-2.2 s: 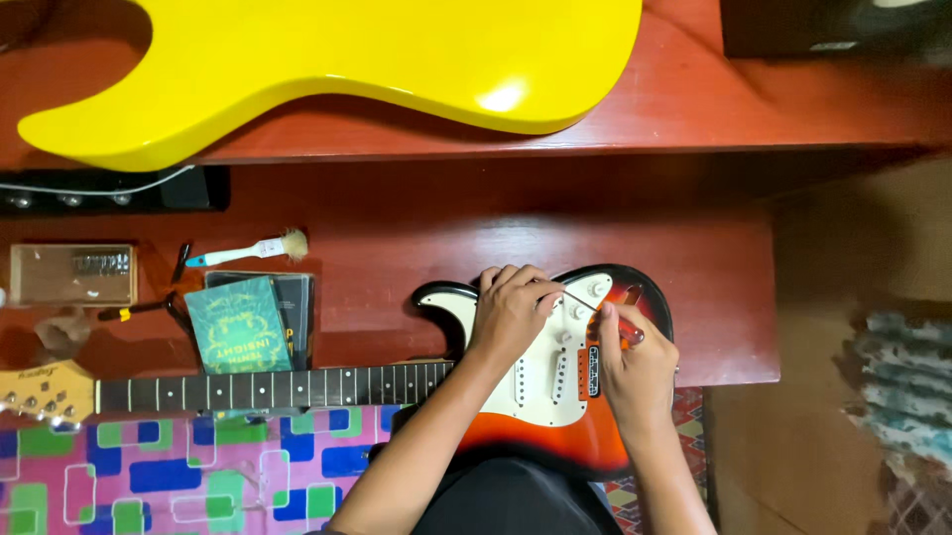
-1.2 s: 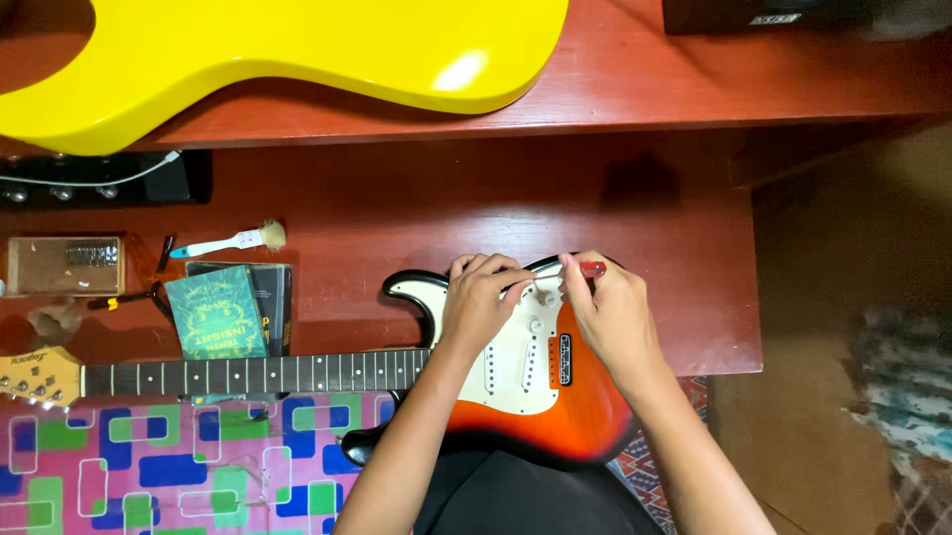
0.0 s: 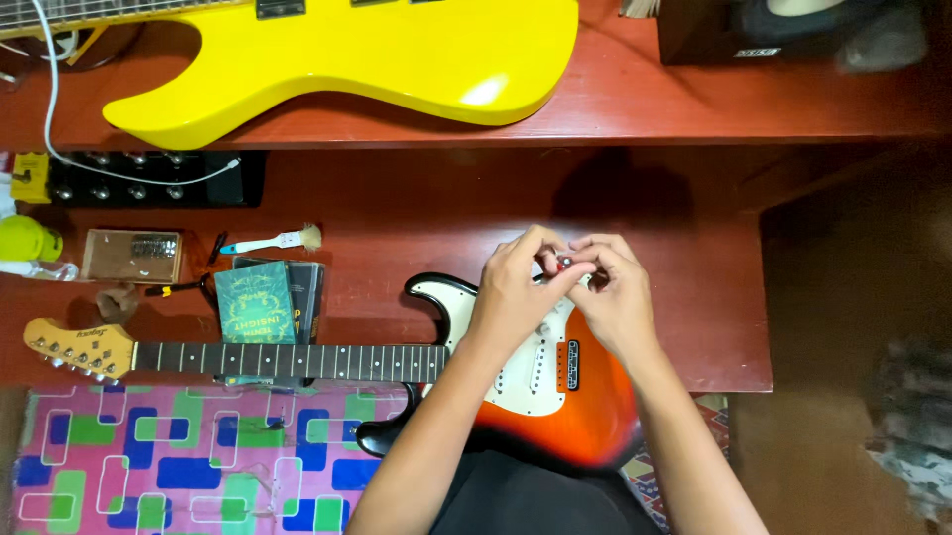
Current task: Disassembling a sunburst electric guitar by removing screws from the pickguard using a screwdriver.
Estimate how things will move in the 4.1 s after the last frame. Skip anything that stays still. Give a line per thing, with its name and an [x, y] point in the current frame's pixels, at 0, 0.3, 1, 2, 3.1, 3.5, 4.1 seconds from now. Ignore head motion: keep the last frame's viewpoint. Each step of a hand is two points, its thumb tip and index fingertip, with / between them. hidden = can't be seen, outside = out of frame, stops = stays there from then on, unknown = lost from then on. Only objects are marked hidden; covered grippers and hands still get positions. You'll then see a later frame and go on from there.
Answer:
red-handled screwdriver: [561, 265] [567, 279] [592, 272] [570, 265] [583, 263] stops
left hand: [584, 270]/[566, 256] [586, 283]/[571, 269] [605, 280]/[610, 255] [580, 276]/[588, 256] [591, 281]/[591, 260] [593, 276]/[586, 256] [549, 273]/[562, 253]
right hand: [563, 275]/[571, 262] [564, 288]/[559, 264] [582, 289]/[581, 265] [574, 279]/[583, 255] stops

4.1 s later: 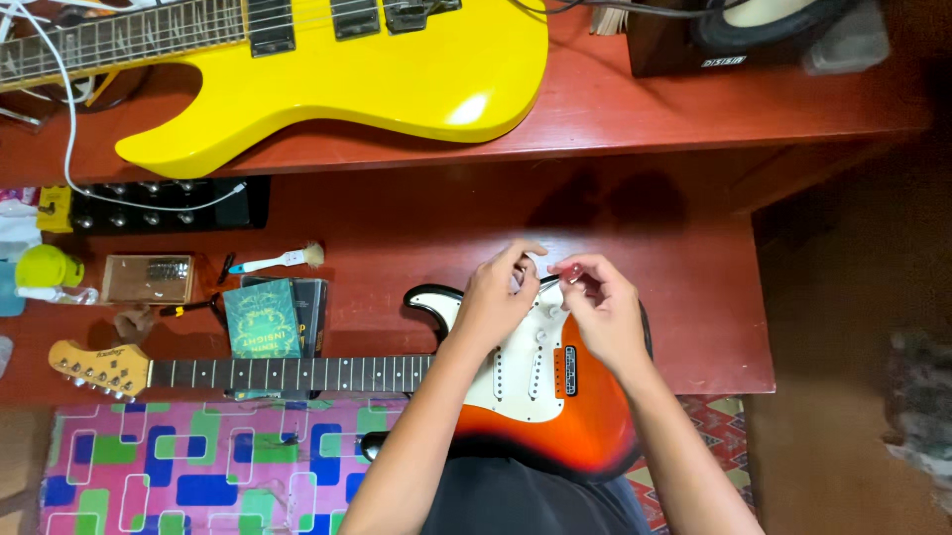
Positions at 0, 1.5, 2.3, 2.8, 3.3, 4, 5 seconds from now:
red-handled screwdriver: [564, 275] [543, 403] [500, 427] [515, 428] [516, 422] [505, 415] [494, 418]
left hand: [533, 281]/[545, 260] [435, 397]/[433, 397] [261, 336]/[259, 319] [296, 356]/[289, 347] [473, 413]/[474, 413] [464, 409]/[471, 410] [501, 428]/[502, 417]
right hand: [562, 286]/[557, 267] [542, 395]/[536, 400] [501, 417]/[508, 418] [525, 418]/[526, 417] [521, 418]/[527, 418] [498, 411]/[506, 408] [498, 425]/[504, 403]

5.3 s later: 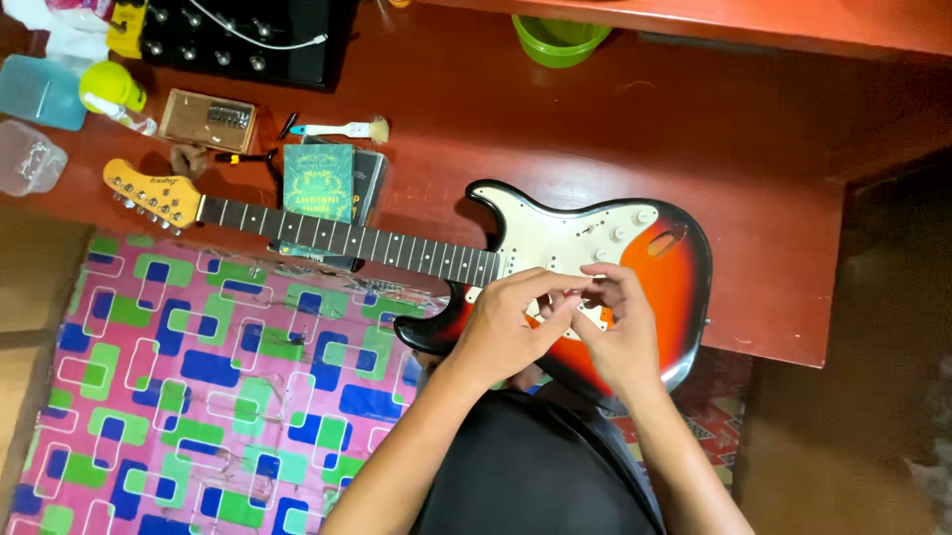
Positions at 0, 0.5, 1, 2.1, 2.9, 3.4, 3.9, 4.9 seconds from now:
left hand: [575, 302]/[584, 291] [570, 303]/[573, 291] [582, 301]/[574, 284] [583, 285]/[588, 272] [562, 304]/[569, 287] [586, 319]/[591, 308] [587, 324]/[580, 305] [533, 320]/[536, 314]
right hand: [562, 310]/[578, 272] [557, 313]/[563, 285] [547, 313]/[556, 296] [561, 309]/[582, 272] [565, 311]/[565, 275] [575, 322]/[573, 296] [562, 323]/[558, 299] [578, 297]/[577, 270]

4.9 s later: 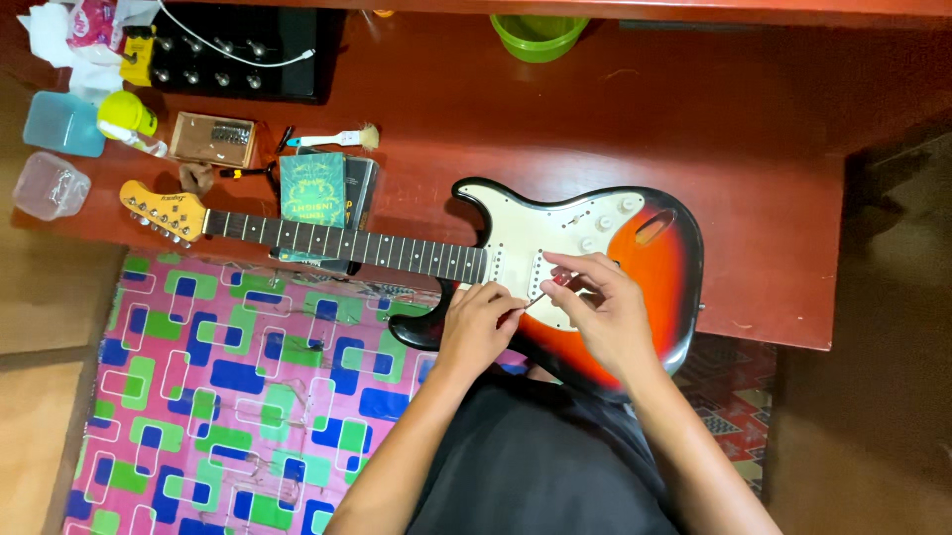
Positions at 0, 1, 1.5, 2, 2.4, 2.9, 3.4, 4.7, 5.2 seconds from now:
red-handled screwdriver: [555, 284] [549, 291] [555, 285] [538, 290] [538, 280] [564, 214] [328, 195] [328, 204] [311, 193]
left hand: [520, 311]/[523, 306] [520, 310]/[523, 307] [524, 309]/[523, 305] [524, 309]/[524, 307] [523, 305]/[519, 303] [474, 295]/[474, 291] [288, 236]/[292, 225] [258, 187]/[273, 182] [249, 185]/[266, 177]
right hand: [552, 285]/[550, 258] [539, 289]/[543, 274] [548, 287]/[552, 268] [527, 289]/[527, 270] [537, 281]/[536, 255] [576, 200]/[571, 184] [324, 200]/[320, 190] [314, 211]/[322, 200] [300, 199]/[308, 193]

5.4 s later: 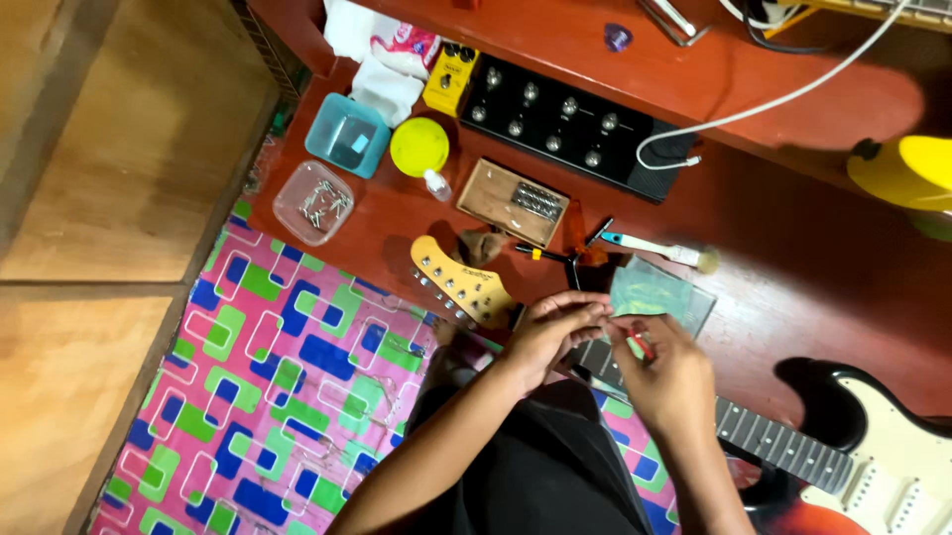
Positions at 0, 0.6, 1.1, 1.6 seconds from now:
red-handled screwdriver: [640, 343] [339, 231] [304, 222] [378, 267]
left hand: [597, 307]/[605, 296] [339, 238]/[348, 226] [283, 192]/[292, 197] [301, 204]/[305, 196]
right hand: [609, 334]/[616, 326] [324, 236]/[336, 234] [285, 223]/[298, 218] [367, 257]/[358, 258]

